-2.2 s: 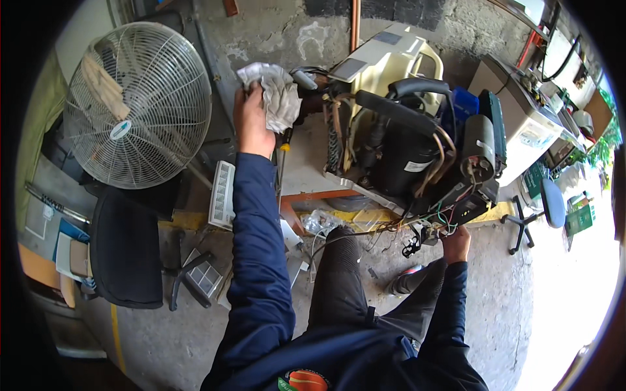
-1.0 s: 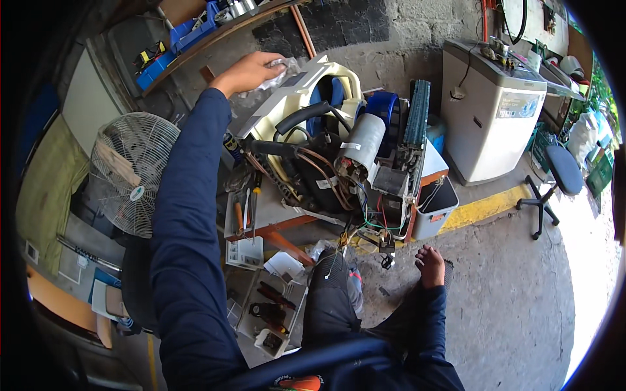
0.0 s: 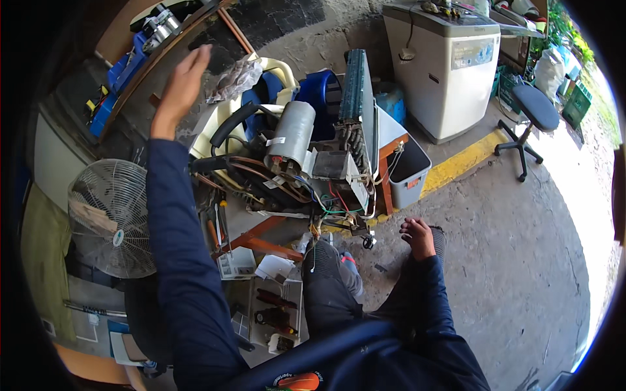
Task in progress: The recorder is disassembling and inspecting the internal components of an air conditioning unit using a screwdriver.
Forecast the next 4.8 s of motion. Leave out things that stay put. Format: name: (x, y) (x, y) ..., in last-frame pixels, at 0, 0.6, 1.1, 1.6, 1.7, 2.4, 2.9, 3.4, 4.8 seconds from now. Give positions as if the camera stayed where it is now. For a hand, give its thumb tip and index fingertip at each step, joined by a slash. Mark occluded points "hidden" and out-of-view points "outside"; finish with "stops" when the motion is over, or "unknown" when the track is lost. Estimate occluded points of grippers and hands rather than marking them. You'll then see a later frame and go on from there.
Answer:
opened air conditioner unit: (289, 142) (299, 145) (323, 144) (334, 144) (335, 145) (289, 133) (282, 132) (274, 139) (288, 149)
left hand: (206, 54)/(208, 49) (288, 223)/(304, 222) (322, 217)/(331, 218) (323, 227)/(328, 226) (320, 230)/(324, 230) (270, 193)/(285, 201) (258, 184)/(267, 202) (244, 206)/(257, 214) (318, 256)/(313, 248)
right hand: (413, 219)/(407, 218) (389, 171)/(379, 174) (418, 163)/(408, 160) (436, 180)/(427, 170) (439, 188)/(433, 176) (372, 191)/(370, 191) (344, 192)/(344, 197) (342, 200)/(347, 192) (376, 262)/(373, 258)

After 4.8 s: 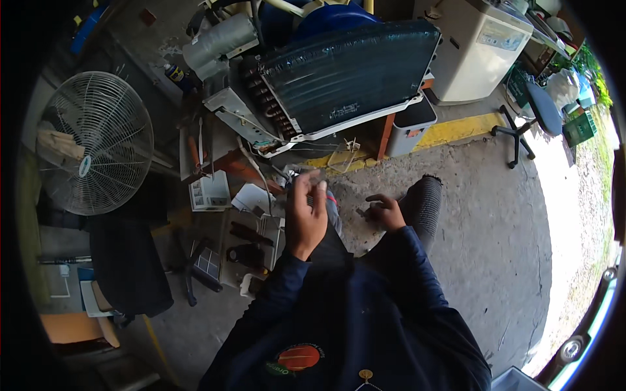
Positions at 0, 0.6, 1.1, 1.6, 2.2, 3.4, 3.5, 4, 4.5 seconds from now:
white toothbrush: (201, 142) (201, 142) (201, 142) (197, 146) (192, 152) (383, 144) stops
thin sensor wire with clip: (344, 154) (344, 154) (344, 154) (344, 154) (344, 154) (369, 154) (371, 152) (373, 151) (375, 157)
left hand: (326, 187)/(321, 178) (317, 199)/(334, 197) (177, 125)/(182, 122) (208, 127)/(202, 126) (178, 140)/(183, 141) (354, 157)/(356, 148) (355, 157)/(356, 147) (351, 158)/(354, 145) (359, 161)/(361, 144)
right hand: (372, 207)/(367, 202) (359, 201)/(357, 180) (383, 203)/(382, 194) (383, 202)/(383, 196) (377, 200)/(374, 193) (364, 158)/(366, 146) (364, 155)/(368, 146) (364, 157)/(367, 154) (369, 155)/(368, 147)

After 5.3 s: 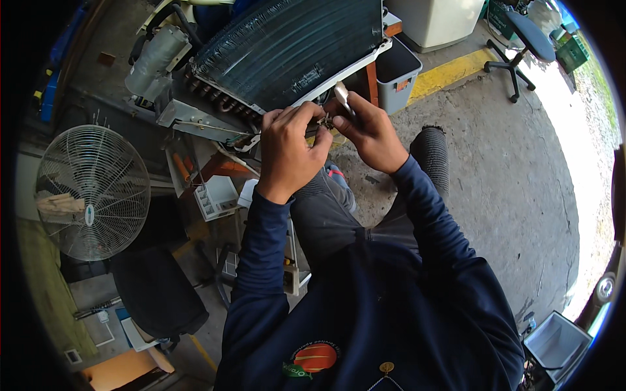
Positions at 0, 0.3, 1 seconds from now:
white toothbrush: (343, 98) (346, 104) (378, 93)
thin sensor wire with clip: (324, 121) (326, 124) (336, 119)
left hand: (320, 131)/(323, 120) (315, 132)/(319, 124) (312, 135)/(311, 115)
right hand: (337, 123)/(334, 115) (337, 129)/(331, 116) (361, 116)/(352, 99)

